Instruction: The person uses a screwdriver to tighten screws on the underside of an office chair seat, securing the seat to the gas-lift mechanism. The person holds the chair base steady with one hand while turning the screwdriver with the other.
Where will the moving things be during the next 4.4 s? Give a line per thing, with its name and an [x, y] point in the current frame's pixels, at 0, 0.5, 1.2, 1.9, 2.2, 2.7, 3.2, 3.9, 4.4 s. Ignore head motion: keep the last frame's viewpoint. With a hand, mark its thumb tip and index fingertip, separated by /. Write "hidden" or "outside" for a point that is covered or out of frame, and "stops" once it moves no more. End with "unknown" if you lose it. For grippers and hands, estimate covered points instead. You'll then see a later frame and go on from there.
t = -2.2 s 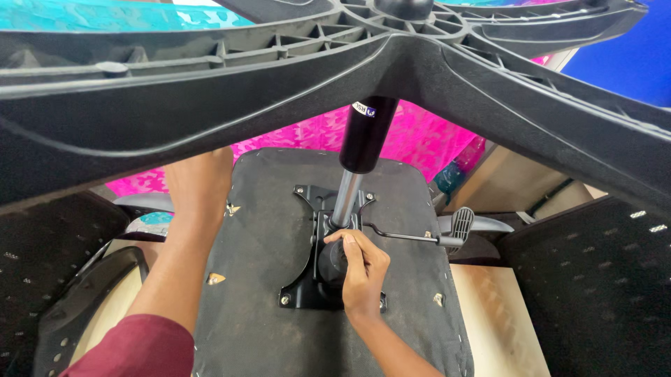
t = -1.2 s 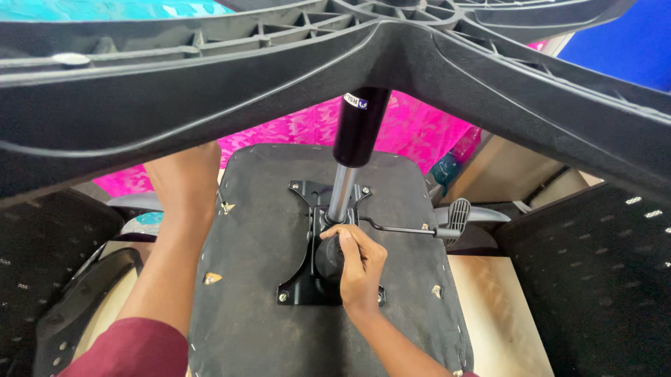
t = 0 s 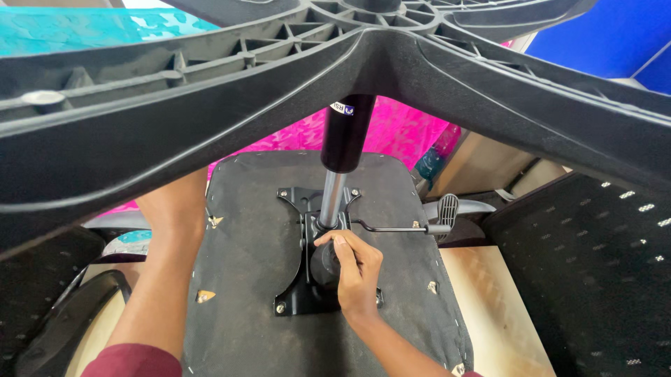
black-handled screwdriver: [207, 207] [209, 207] [207, 201] [204, 200] [206, 200] [200, 191] [200, 190] [202, 190] [204, 197]
left hand: [192, 147]/[191, 144] [191, 142]/[193, 150] [183, 148]/[187, 149] [182, 146]/[187, 152] [188, 142]/[187, 144] [183, 152]/[184, 155] [185, 145]/[179, 143] [183, 143]/[180, 144] [183, 161]/[186, 160]

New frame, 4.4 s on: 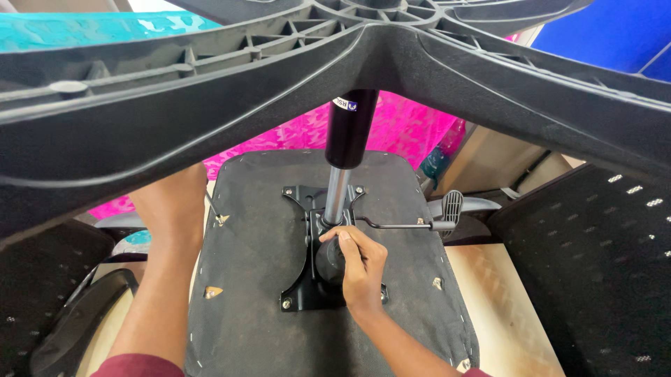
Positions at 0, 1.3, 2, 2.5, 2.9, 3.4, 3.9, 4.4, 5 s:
left hand: [186, 160]/[190, 159] [190, 143]/[188, 139] [186, 140]/[182, 132] [181, 141]/[166, 134] [182, 141]/[164, 131] [183, 151]/[179, 146] [180, 145]/[182, 141] [196, 153]/[184, 148] [178, 149]/[178, 143]

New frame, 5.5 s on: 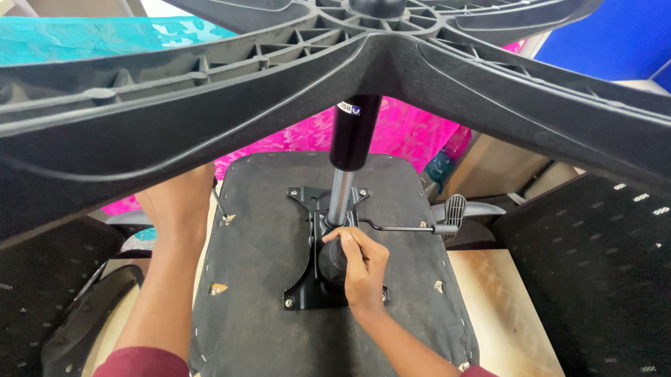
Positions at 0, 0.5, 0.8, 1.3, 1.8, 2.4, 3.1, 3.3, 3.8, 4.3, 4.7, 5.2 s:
left hand: [195, 140]/[183, 136] [200, 141]/[188, 135] [194, 145]/[191, 141] [197, 145]/[193, 140] [197, 152]/[191, 137] [203, 141]/[192, 129] [205, 137]/[196, 135] [208, 152]/[200, 150] [194, 155]/[181, 154] [194, 159]/[184, 155] [185, 168]/[179, 152] [194, 178]/[176, 157]

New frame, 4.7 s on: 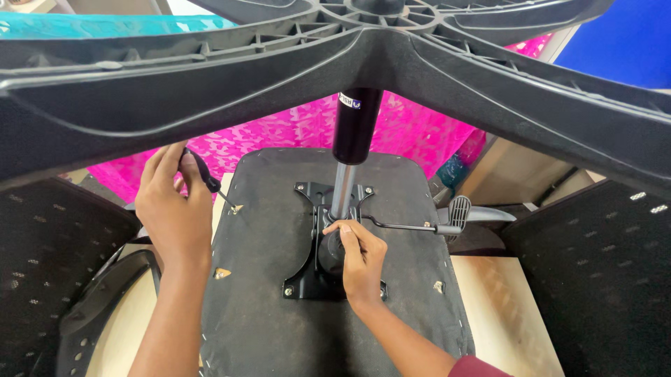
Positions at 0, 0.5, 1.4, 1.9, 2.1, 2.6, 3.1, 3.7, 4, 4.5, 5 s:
left hand: [186, 152]/[181, 137] [194, 162]/[178, 142] [189, 170]/[177, 146] [212, 165]/[191, 145] [204, 155]/[189, 129] [193, 149]/[187, 132] [204, 165]/[184, 148] [203, 171]/[187, 147] [203, 167]/[189, 148] [206, 162]/[197, 134] [196, 152]/[190, 129]

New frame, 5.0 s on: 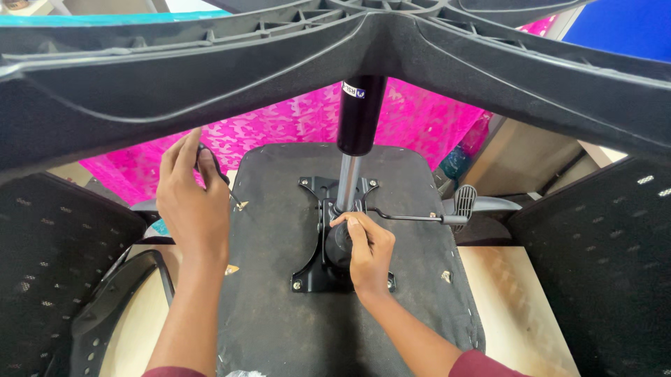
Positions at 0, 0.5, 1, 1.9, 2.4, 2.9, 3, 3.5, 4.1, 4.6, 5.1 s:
black-handled screwdriver: [219, 172] [214, 170] [217, 176] [223, 163] [213, 158] [212, 161] [216, 156] [212, 153] [209, 165] [203, 162] [214, 156]
left hand: [203, 148]/[197, 125] [218, 165]/[203, 145] [211, 162]/[198, 145] [219, 151]/[212, 125] [218, 148]/[204, 139] [211, 145]/[200, 136] [212, 147]/[202, 127] [215, 149]/[200, 127] [216, 155]/[202, 141] [208, 149]/[187, 128] [213, 145]/[200, 126]

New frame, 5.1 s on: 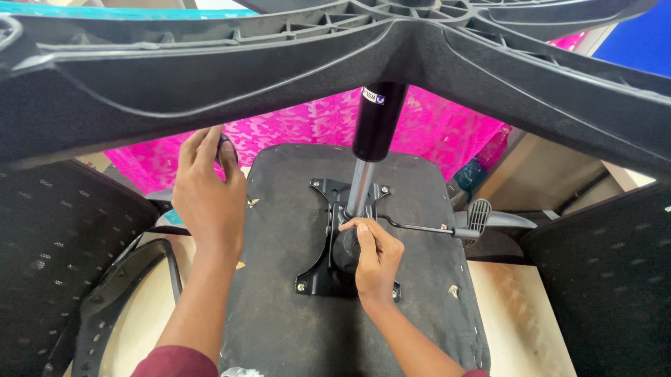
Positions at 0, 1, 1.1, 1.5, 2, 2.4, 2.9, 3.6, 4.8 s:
black-handled screwdriver: [228, 153] [221, 161] [225, 159] [226, 156] [227, 153] [227, 155] [228, 153] [229, 148] [237, 141]
left hand: [227, 142]/[216, 122] [224, 147]/[218, 133] [218, 143]/[216, 125] [225, 138]/[218, 121] [232, 140]/[224, 123] [223, 139]/[218, 131] [236, 141]/[225, 131] [237, 135]/[225, 125] [234, 129]/[236, 133]

